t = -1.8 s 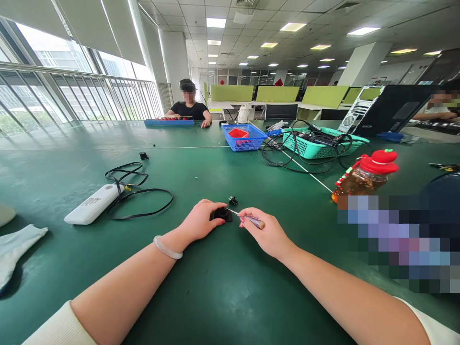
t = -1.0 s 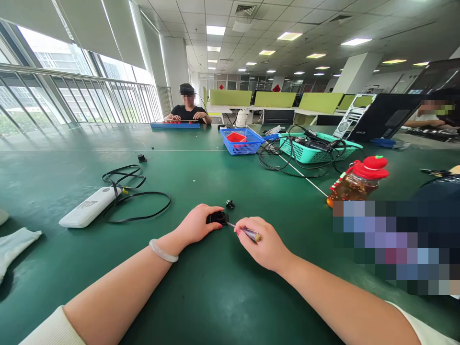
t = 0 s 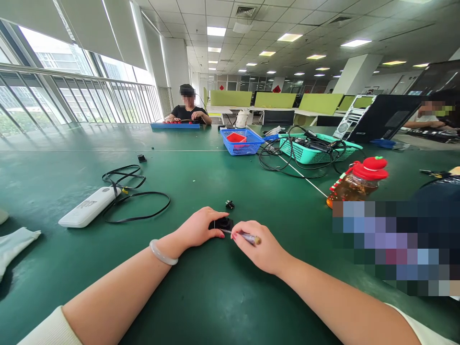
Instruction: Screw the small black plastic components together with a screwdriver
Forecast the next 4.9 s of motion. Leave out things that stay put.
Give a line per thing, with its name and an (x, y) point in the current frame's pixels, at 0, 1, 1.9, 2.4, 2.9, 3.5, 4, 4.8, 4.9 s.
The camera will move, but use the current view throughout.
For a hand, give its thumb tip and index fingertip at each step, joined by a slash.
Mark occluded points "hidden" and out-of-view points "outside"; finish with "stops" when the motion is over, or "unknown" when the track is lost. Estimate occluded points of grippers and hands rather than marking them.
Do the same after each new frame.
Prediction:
small screwdriver: (243, 236) (249, 226) (249, 213) (247, 213) (245, 219) (242, 226) (242, 228) (248, 226) (247, 226)
black plastic housing: (223, 224) (219, 221) (219, 221) (219, 218) (212, 212) (214, 218) (214, 220) (215, 223) (214, 223)
small black plastic insert: (229, 205) (229, 205) (229, 205) (229, 205) (227, 206) (220, 215) hidden hidden hidden
left hand: (224, 234)/(229, 215) (223, 226)/(227, 214) (206, 212)/(214, 206) (223, 222)/(225, 207) (214, 216)/(217, 204) (220, 221)/(223, 211) (221, 222)/(220, 217) (224, 227)/(224, 220) (224, 228)/(224, 221)
right hand: (235, 235)/(235, 243) (241, 223)/(240, 232) (244, 216)/(241, 216) (242, 215)/(239, 213) (238, 219)/(235, 217) (235, 228)/(231, 228) (235, 229)/(231, 230) (243, 224)/(237, 230) (243, 224)/(237, 229)

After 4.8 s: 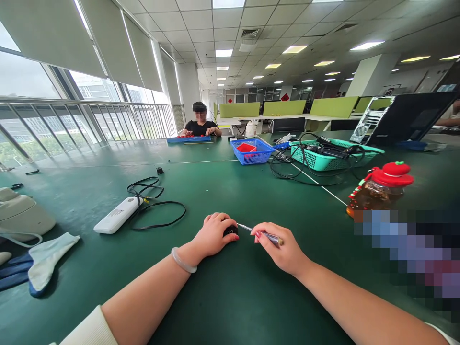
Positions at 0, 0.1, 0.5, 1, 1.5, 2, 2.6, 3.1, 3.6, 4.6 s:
black plastic housing: (229, 231) (229, 231) (229, 232) (191, 252) (125, 251) (120, 259) stops
small black plastic insert: hidden hidden hidden hidden hidden (116, 240) (108, 238) (109, 241) (107, 249) hidden
left hand: (238, 235)/(238, 228) (239, 236)/(238, 229) (236, 234)/(240, 229) (194, 253)/(201, 247) (130, 251)/(136, 242) (119, 244)/(125, 234) (110, 240)/(115, 231) (113, 246)/(115, 233) (118, 245)/(115, 246) (106, 247)/(111, 239)

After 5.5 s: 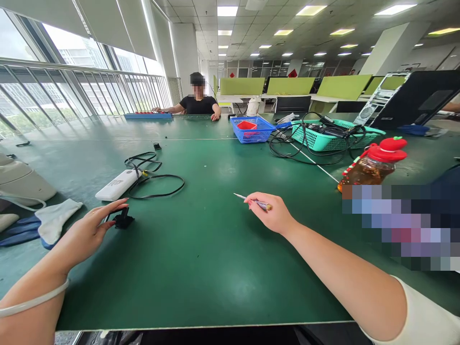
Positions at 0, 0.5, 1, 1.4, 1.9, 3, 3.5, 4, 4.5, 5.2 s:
small screwdriver: (254, 201) (255, 201) (255, 201) (255, 201) (253, 202) (257, 217) (258, 216) (266, 202) (269, 198) (262, 206)
black plastic housing: (124, 221) (125, 219) (127, 219) (133, 220) (176, 217) (236, 200) stops
left hand: (114, 219)/(125, 202) (126, 221)/(132, 203) (125, 222)/(134, 206) (130, 223)/(134, 206) (169, 217)/(170, 201) (239, 204)/(241, 192) stops
right hand: (250, 202)/(246, 206) (251, 202)/(246, 206) (251, 202)/(245, 205) (251, 202)/(246, 206) (249, 203)/(244, 207) (248, 214)/(255, 224) (247, 212)/(253, 221) (258, 195)/(259, 211) (261, 189)/(263, 206) (251, 203)/(255, 214)

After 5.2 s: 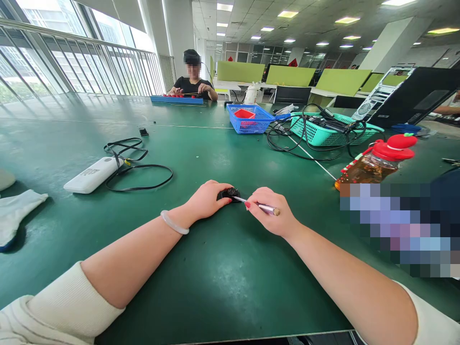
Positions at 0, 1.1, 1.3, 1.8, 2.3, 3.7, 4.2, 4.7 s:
small screwdriver: (259, 205) (260, 195) (258, 198) (262, 199) (260, 203) (274, 194) (278, 190) (279, 190)
black plastic housing: (229, 195) (229, 196) (229, 195) (229, 195) (229, 196) (228, 194) (241, 206) (219, 225)
small black plastic insert: hidden (248, 191) (248, 191) (248, 191) (248, 191) (240, 196) (247, 203) (199, 201)
left hand: (232, 199)/(236, 191) (231, 202)/(235, 190) (231, 201)/(234, 190) (231, 201)/(234, 189) (232, 203)/(235, 190) (232, 194)/(233, 185) (253, 215)/(250, 201) (224, 230)/(226, 225)
right hand: (246, 202)/(250, 213) (249, 190)/(251, 202) (247, 193)/(249, 203) (250, 193)/(254, 207) (249, 199)/(251, 210) (267, 180)/(266, 202) (276, 176)/(268, 195) (277, 176)/(269, 195)

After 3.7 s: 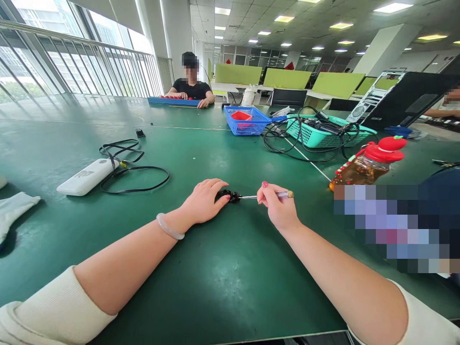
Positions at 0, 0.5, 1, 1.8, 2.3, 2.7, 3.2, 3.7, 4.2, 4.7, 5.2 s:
black plastic housing: (224, 196) (237, 208) (214, 227) (110, 216) (110, 216) (111, 217) (111, 216) (111, 219) (115, 219) (113, 217) (117, 217)
small black plastic insert: (235, 197) (243, 205) (195, 203) (102, 199) (97, 206) (104, 211) hidden hidden hidden hidden hidden
left hand: (228, 196)/(229, 186) (249, 217)/(246, 203) (220, 232)/(222, 226) (99, 201)/(109, 196) (93, 199)/(107, 197) (93, 206)/(113, 204) (101, 208)/(116, 205) (109, 223)/(111, 198) (109, 213)/(113, 192) (117, 221)/(125, 203) (119, 223)/(125, 203)
right hand: (262, 182)/(261, 203) (270, 178)/(263, 197) (272, 178)/(264, 197) (264, 182)/(259, 200) (261, 184)/(257, 202) (265, 179)/(259, 198) stops

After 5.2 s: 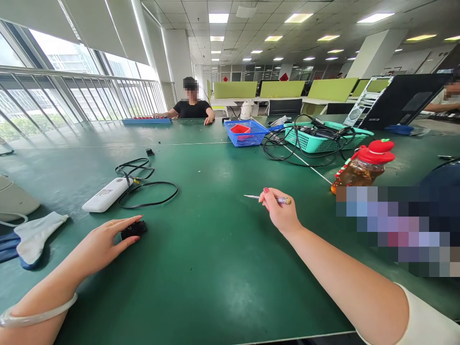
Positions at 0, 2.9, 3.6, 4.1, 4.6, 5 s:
small screwdriver: (269, 198) (333, 165) (241, 227) (238, 224) (241, 226) (235, 234)
black plastic housing: (134, 230) (228, 211) (225, 208) stops
left hand: (137, 235)/(141, 217) (228, 217)/(234, 204) (226, 212)/(230, 202) stops
right hand: (264, 189)/(261, 205) (280, 151)/(269, 151) (231, 223)/(236, 230) (231, 222)/(233, 228) (233, 223)/(236, 231) (227, 231)/(235, 236)

